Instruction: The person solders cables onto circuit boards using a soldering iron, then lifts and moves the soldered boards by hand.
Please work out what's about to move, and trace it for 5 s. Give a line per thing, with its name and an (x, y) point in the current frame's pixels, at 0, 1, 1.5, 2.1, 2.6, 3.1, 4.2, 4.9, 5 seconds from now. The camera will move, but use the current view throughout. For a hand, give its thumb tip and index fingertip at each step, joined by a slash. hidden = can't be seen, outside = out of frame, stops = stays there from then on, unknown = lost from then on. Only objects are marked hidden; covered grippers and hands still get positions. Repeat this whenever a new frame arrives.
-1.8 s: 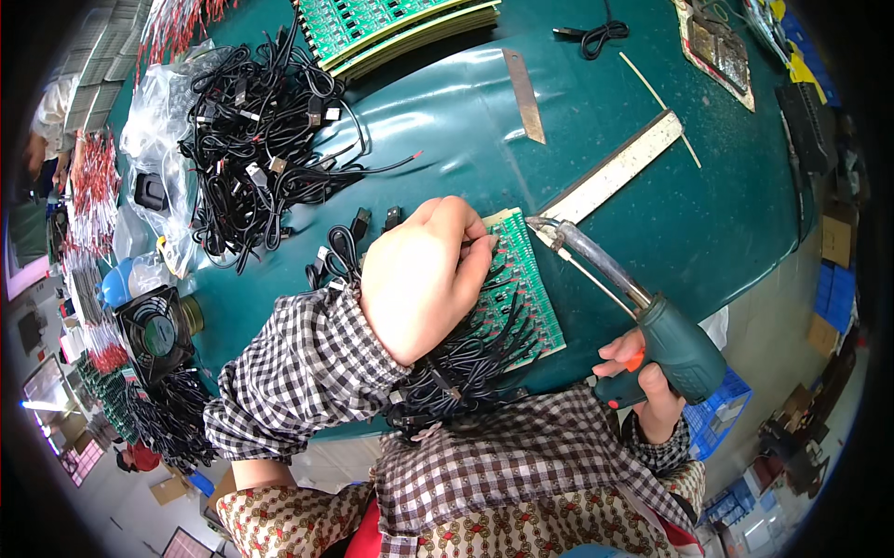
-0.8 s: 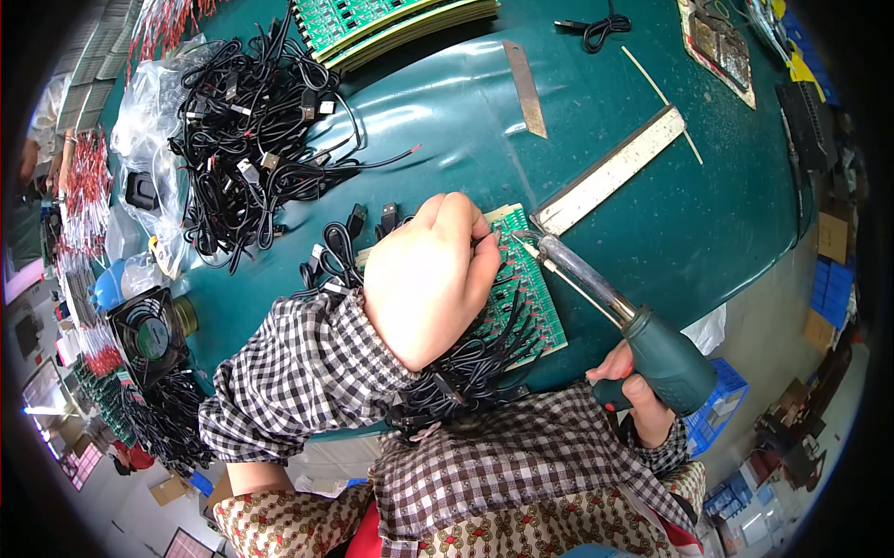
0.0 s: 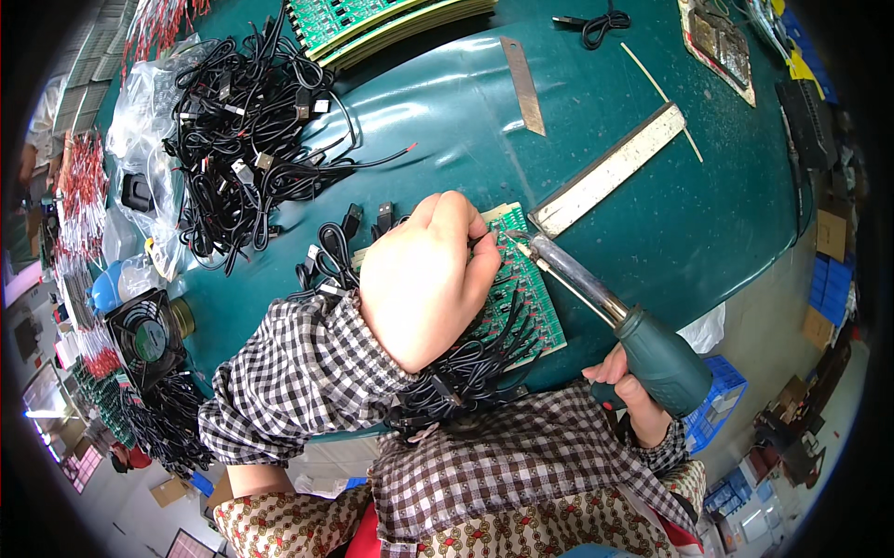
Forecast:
teal soldering gun: (643, 336) (646, 340) (734, 290) (784, 185) (759, 154) (767, 172) stops
green circuit board panel with black cables attached: (490, 310) (490, 310) (490, 310) (490, 310) (490, 310) (442, 327) (446, 313) (374, 438) (359, 450)
right hand: (603, 389)/(621, 317) (609, 388)/(621, 328) (742, 308)/(708, 272) (795, 174)/(778, 156) (769, 151)/(743, 161) (613, 301)/(627, 273) (551, 368)/(569, 341) (465, 414)/(468, 377) (448, 426)/(438, 401)

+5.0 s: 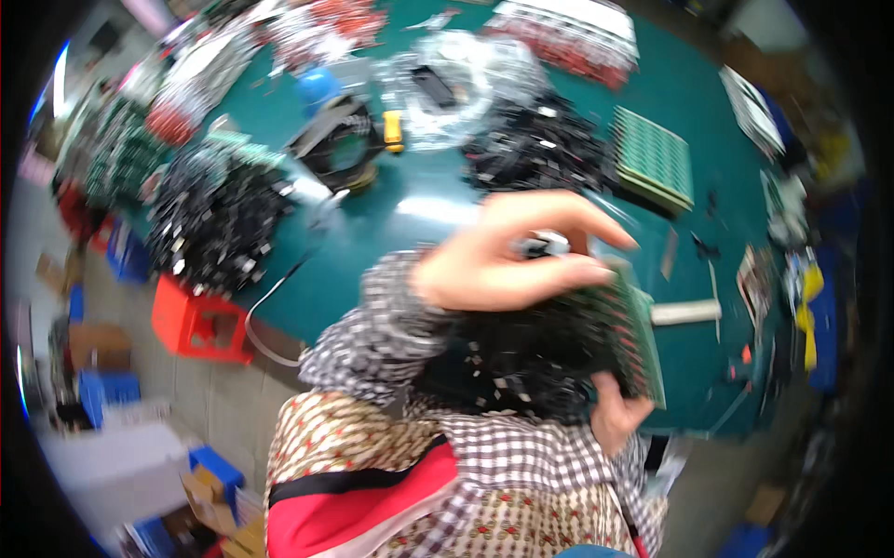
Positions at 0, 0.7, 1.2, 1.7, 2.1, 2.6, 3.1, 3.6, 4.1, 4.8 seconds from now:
green circuit board panel with black cables attached: (566, 342) (532, 272) (515, 254) (351, 260) (140, 210) (210, 204) stops
left hand: (591, 314)/(616, 238) (495, 226)/(477, 217) (451, 372)/(473, 297) (279, 348)/(274, 321) (94, 258)/(101, 232) (151, 180)/(142, 192) (186, 189)/(166, 173) (541, 309)/(548, 274) (575, 315)/(579, 271) (655, 365)/(682, 318)
right hand: (585, 380)/(615, 343) (529, 338)/(549, 282) (594, 279)/(572, 249) (433, 384)/(450, 271) (480, 298)/(453, 270) (496, 264)/(469, 263) (483, 328)/(479, 301) (635, 370)/(659, 355) (612, 374)/(638, 347) (763, 306)/(774, 282)

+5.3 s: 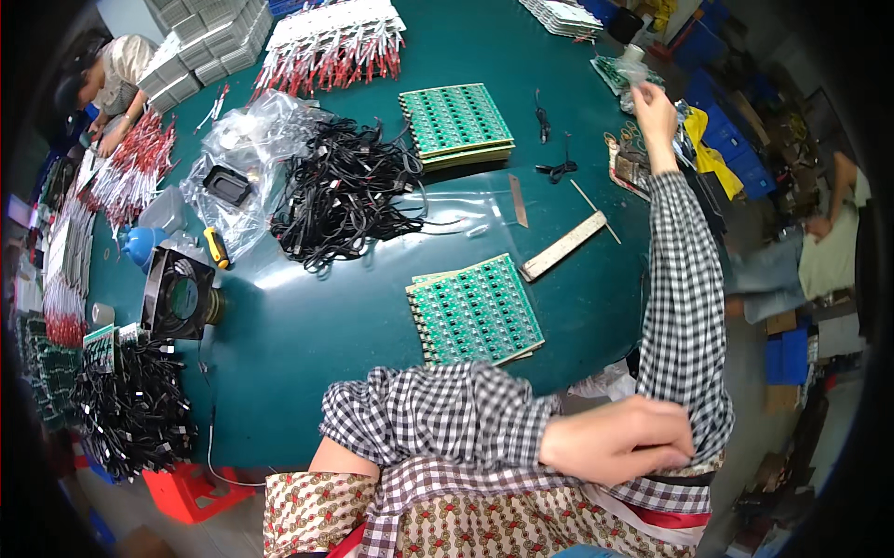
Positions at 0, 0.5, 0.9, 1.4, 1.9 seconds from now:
left hand: (675, 452)/(678, 448) (345, 186)/(324, 156) (397, 428)/(448, 390) (451, 376)/(454, 364) (546, 427)/(546, 375)
right hand: (628, 84)/(636, 83) (567, 200)/(563, 186) (480, 296)/(457, 219) (420, 400)/(390, 313) (575, 294)/(474, 334)

